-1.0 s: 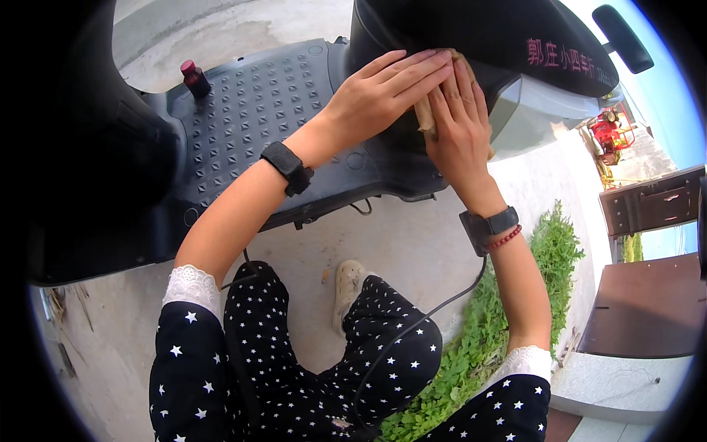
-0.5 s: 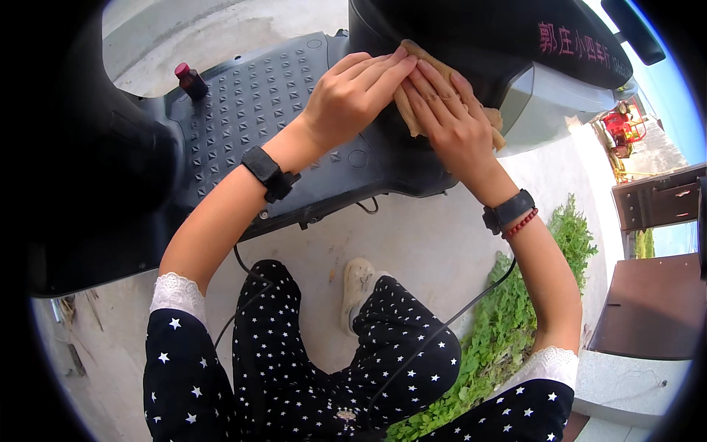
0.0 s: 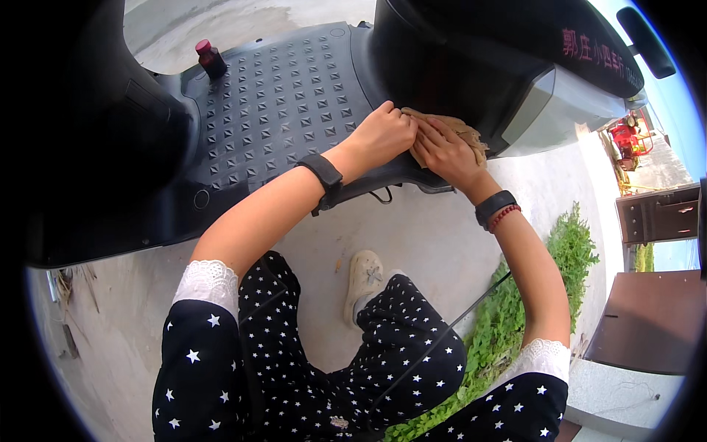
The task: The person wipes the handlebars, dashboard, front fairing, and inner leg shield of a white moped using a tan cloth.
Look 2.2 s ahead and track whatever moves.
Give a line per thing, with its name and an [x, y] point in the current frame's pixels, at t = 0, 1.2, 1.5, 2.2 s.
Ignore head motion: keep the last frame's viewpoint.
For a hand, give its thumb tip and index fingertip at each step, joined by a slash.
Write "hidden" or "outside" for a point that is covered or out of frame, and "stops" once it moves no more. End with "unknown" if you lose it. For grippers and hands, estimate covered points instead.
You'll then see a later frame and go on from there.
tan cloth: [449, 135] [519, 141] [484, 175] [431, 168]
left hand: [398, 133]/[398, 129] [486, 135]/[494, 127] [474, 164]/[476, 157] [413, 160]/[419, 149]
right hand: [424, 146]/[414, 130] [495, 143]/[492, 133] [481, 167]/[477, 160] [431, 162]/[422, 151]

